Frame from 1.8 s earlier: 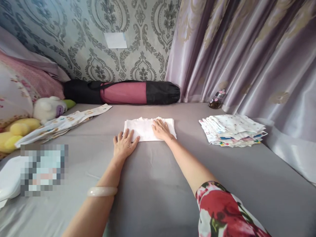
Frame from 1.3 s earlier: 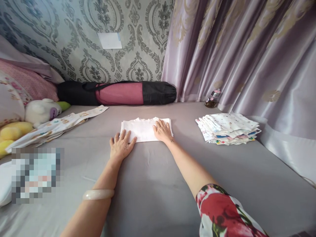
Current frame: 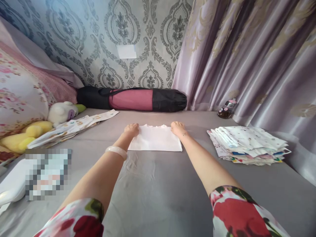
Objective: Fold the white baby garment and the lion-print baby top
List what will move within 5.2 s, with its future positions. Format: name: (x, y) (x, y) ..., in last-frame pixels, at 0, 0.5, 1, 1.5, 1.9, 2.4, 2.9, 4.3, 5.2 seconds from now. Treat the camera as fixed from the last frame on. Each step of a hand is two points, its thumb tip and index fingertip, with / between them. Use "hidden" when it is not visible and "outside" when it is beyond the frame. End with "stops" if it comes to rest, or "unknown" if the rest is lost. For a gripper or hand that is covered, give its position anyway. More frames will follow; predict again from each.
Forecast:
white baby garment: (155, 138) (155, 138) (154, 138) (156, 130) (157, 129) (155, 148) stops
left hand: (136, 130)/(138, 128) (139, 131)/(138, 128) (136, 131)/(138, 129) (132, 121)/(134, 120) (129, 126)/(133, 122) (127, 151)/(131, 150) (125, 158)/(131, 156) (151, 147)/(146, 139) (141, 143)/(137, 138)
right hand: (173, 128)/(171, 127) (173, 132)/(171, 127) (173, 130)/(172, 127) (179, 121)/(177, 119) (182, 126)/(178, 125) (185, 150)/(179, 150) (186, 160)/(176, 160) (161, 144)/(163, 137) (164, 140)/(165, 136)

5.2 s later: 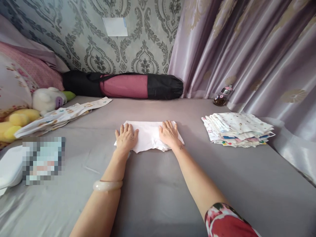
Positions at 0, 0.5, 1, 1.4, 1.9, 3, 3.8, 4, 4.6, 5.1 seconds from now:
left hand: (136, 130)/(133, 125) (125, 128)/(129, 124) (112, 126)/(116, 121) (115, 124)/(118, 119) (147, 133)/(149, 128) (148, 133)/(146, 127) stops
right hand: (160, 127)/(161, 123) (134, 128)/(138, 122) (118, 129)/(124, 121) (120, 127)/(123, 121) (150, 134)/(151, 127) stops

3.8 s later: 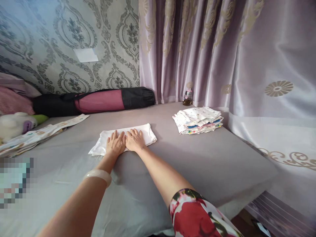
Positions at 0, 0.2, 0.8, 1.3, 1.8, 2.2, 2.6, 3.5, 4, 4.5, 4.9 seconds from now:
right hand: (126, 136)/(126, 133) (125, 136)/(126, 133) (126, 136)/(126, 132) (126, 136)/(126, 131) (126, 136)/(127, 131) (126, 136)/(126, 131) (126, 136)/(126, 131) (126, 135)/(125, 129) (128, 133)/(130, 126) (128, 133)/(131, 127) (130, 135)/(130, 129)

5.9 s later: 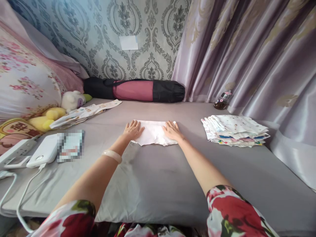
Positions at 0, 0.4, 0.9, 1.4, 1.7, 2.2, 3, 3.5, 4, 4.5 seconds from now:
left hand: (143, 128)/(140, 124) (139, 129)/(137, 124) (134, 129)/(135, 125) (131, 128)/(132, 124) (131, 128)/(131, 124) (124, 128)/(129, 123) (123, 127)/(127, 123) (123, 126)/(127, 123) (130, 125)/(133, 124) (138, 129)/(138, 125)
right hand: (164, 127)/(166, 123) (168, 129)/(171, 124) (162, 128)/(165, 123) (162, 128)/(164, 124) (149, 130)/(152, 124) (144, 129)/(146, 123) (129, 127)/(131, 122) (129, 127)/(131, 122) (131, 134)/(133, 126) (145, 130)/(146, 124)

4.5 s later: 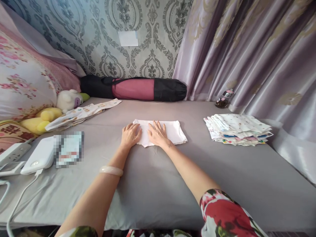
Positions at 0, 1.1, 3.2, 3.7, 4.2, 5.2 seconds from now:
white baby garment: (157, 133) (157, 133) (157, 134) (186, 123) (236, 115) (237, 123)
right hand: (149, 131)/(149, 124) (166, 127)/(168, 123) (179, 131)/(181, 132) (213, 122)/(215, 125) (265, 105)/(269, 105) (268, 120)/(265, 119)

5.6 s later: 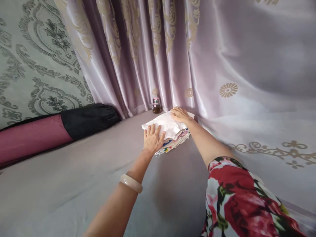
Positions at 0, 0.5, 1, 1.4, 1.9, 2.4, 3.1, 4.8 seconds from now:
left hand: (164, 133)/(160, 127) (167, 137)/(161, 128) (126, 157)/(122, 149) (67, 190)/(61, 186) (66, 192)/(63, 187) (66, 191)/(65, 187) (63, 191)/(62, 187) unknown
right hand: (172, 113)/(170, 111) (172, 114)/(172, 115) (179, 113)/(179, 114) (165, 122)/(165, 117) (155, 122)/(154, 118) (152, 128)/(151, 124) (90, 183)/(93, 173) (75, 200)/(80, 186)

